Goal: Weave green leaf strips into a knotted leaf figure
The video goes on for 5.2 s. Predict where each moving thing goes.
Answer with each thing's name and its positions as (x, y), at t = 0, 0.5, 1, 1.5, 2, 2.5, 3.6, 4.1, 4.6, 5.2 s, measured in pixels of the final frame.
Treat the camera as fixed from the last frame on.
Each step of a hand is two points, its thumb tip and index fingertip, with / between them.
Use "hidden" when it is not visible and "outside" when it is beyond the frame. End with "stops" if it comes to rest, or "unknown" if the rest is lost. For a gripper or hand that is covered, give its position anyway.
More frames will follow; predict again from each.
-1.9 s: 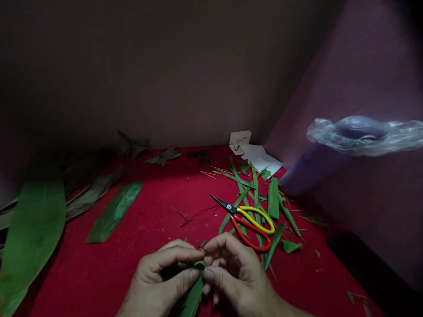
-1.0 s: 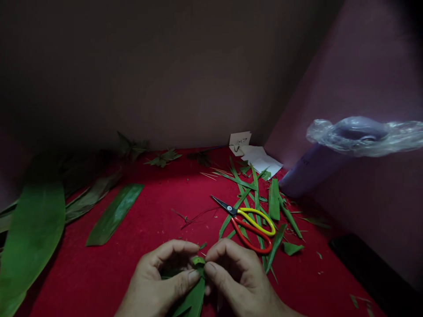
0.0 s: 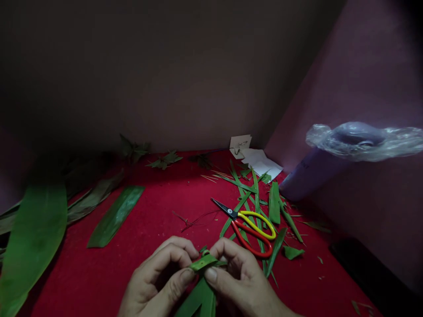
knotted green leaf figure: (202, 284) (204, 287) (203, 292) (205, 291) (200, 287) (200, 284) (196, 287) (197, 293) (197, 291) (197, 298)
left hand: (193, 268)/(192, 280) (194, 260)/(187, 275) (195, 256)/(191, 270) (206, 274)/(203, 266) (204, 269)/(204, 269) (201, 265)/(200, 270) (202, 273)/(198, 255) (206, 277)/(201, 267) (203, 273)/(199, 267) (201, 283)/(198, 281)
right hand: (209, 272)/(212, 268) (213, 284)/(212, 274) (209, 292)/(209, 283) (206, 279)/(210, 271) (203, 281)/(207, 263) (210, 247)/(212, 259) (210, 275)/(215, 292) (212, 279)/(216, 295) (216, 277)/(221, 296) (224, 269)/(210, 248)

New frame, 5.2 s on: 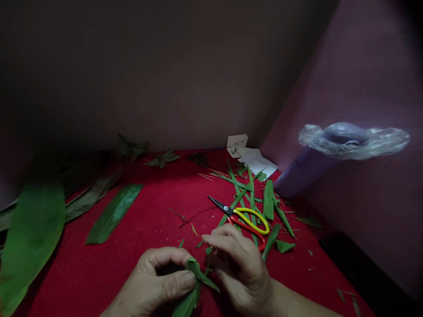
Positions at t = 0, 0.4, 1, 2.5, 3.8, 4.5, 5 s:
knotted green leaf figure: (193, 287) (187, 280) (197, 288) (198, 290) (187, 277) (187, 277) (187, 292)
left hand: (196, 274)/(193, 272) (188, 265)/(185, 261) (197, 281)/(196, 274) (201, 282)/(200, 268) (194, 262)/(191, 258) (193, 260)/(188, 253) (196, 276)/(190, 262)
right hand: (219, 261)/(205, 241) (218, 250)/(207, 246) (213, 255)/(203, 252) (209, 272)/(198, 262) (203, 253)/(206, 255) (214, 258)/(202, 240) (226, 268)/(209, 246)

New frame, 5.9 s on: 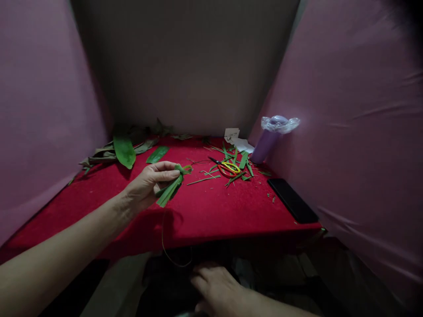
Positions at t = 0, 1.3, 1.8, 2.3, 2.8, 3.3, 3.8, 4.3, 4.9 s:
knotted green leaf figure: (173, 183) (182, 219) (188, 202) (199, 175) (202, 161) (203, 168) (205, 171) (207, 170) (209, 170)
left hand: (180, 175)/(177, 168) (193, 203)/(190, 194) (199, 187)/(194, 179) (209, 164)/(206, 161) (209, 153)/(207, 152) (208, 164)/(206, 164) (209, 169)/(208, 167) (210, 169)/(211, 168) (212, 172)/(212, 169)
right hand: (197, 312)/(193, 281) outside/(181, 316) unknown

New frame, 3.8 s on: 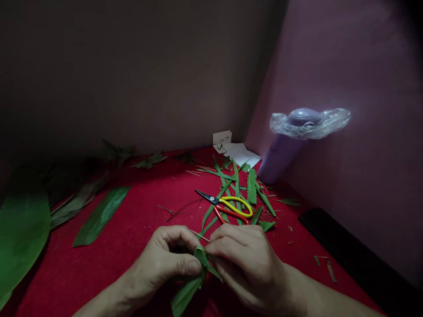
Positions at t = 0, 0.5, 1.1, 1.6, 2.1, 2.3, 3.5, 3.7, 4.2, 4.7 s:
knotted green leaf figure: (194, 280) (197, 281) (202, 283) (206, 281) (204, 279) (201, 286) (199, 283) (200, 283) (201, 283) (197, 281)
left hand: (203, 268)/(199, 253) (205, 271)/(205, 262) (211, 282)/(209, 274) (212, 284)/(211, 278) (207, 282)/(200, 271) (206, 282)/(198, 270) (202, 271)/(193, 261) (204, 269)/(194, 261) (204, 270)/(196, 261) (200, 262)/(192, 251)
right hand: (215, 258)/(209, 261) (219, 253)/(208, 256) (225, 249)/(208, 250) (220, 247)/(212, 255) (225, 260)/(209, 261) (225, 258)/(207, 249) (220, 254)/(213, 259) (216, 249)/(218, 261) (209, 254)/(214, 258) (214, 266)/(203, 264)

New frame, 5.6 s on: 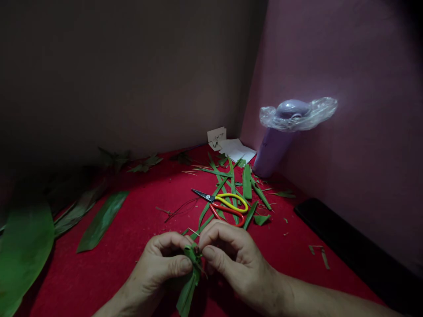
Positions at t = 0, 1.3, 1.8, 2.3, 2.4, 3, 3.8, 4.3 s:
knotted green leaf figure: (192, 276) (192, 278) (178, 257) (173, 250) (174, 252) (178, 256) (177, 258) (194, 305)
left hand: (195, 262)/(191, 252) (199, 263)/(196, 255) (184, 237)/(177, 235) (175, 230)/(167, 223) (175, 231)/(166, 225) (176, 233)/(169, 232) (177, 235)/(168, 237) (203, 290)/(196, 276)
right hand: (201, 251)/(201, 255) (207, 246)/(203, 257) (199, 245)/(204, 263) (178, 277)/(191, 266) (180, 279)/(190, 276) (186, 273)/(194, 277) (187, 275)/(194, 283) (202, 251)/(197, 249)

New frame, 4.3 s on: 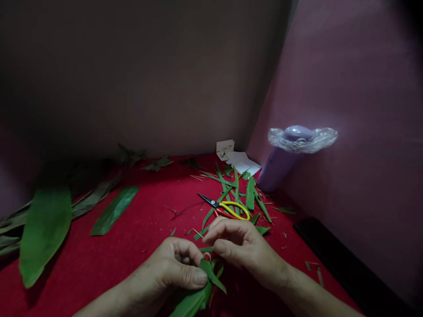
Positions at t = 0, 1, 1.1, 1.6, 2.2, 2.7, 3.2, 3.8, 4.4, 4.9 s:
knotted green leaf figure: (202, 288) (201, 291) (201, 289) (191, 267) (195, 264) (192, 257) (194, 256) (196, 259) (198, 264) (194, 258)
left hand: (209, 279)/(203, 266) (209, 278)/(203, 269) (209, 277)/(204, 270) (200, 253)/(195, 248) (199, 252)/(195, 247) (198, 243)/(193, 237) (199, 242)/(195, 238) (203, 244)/(197, 240) (203, 250)/(198, 248) (201, 244)/(197, 241)
right hand: (213, 242)/(207, 242) (207, 261)/(206, 263) (207, 261)/(206, 262) (212, 226)/(204, 240) (209, 241)/(208, 238) (212, 240)/(205, 246) (209, 240)/(211, 240) (210, 234)/(206, 238) (209, 235)/(210, 242) (210, 234)/(202, 233)

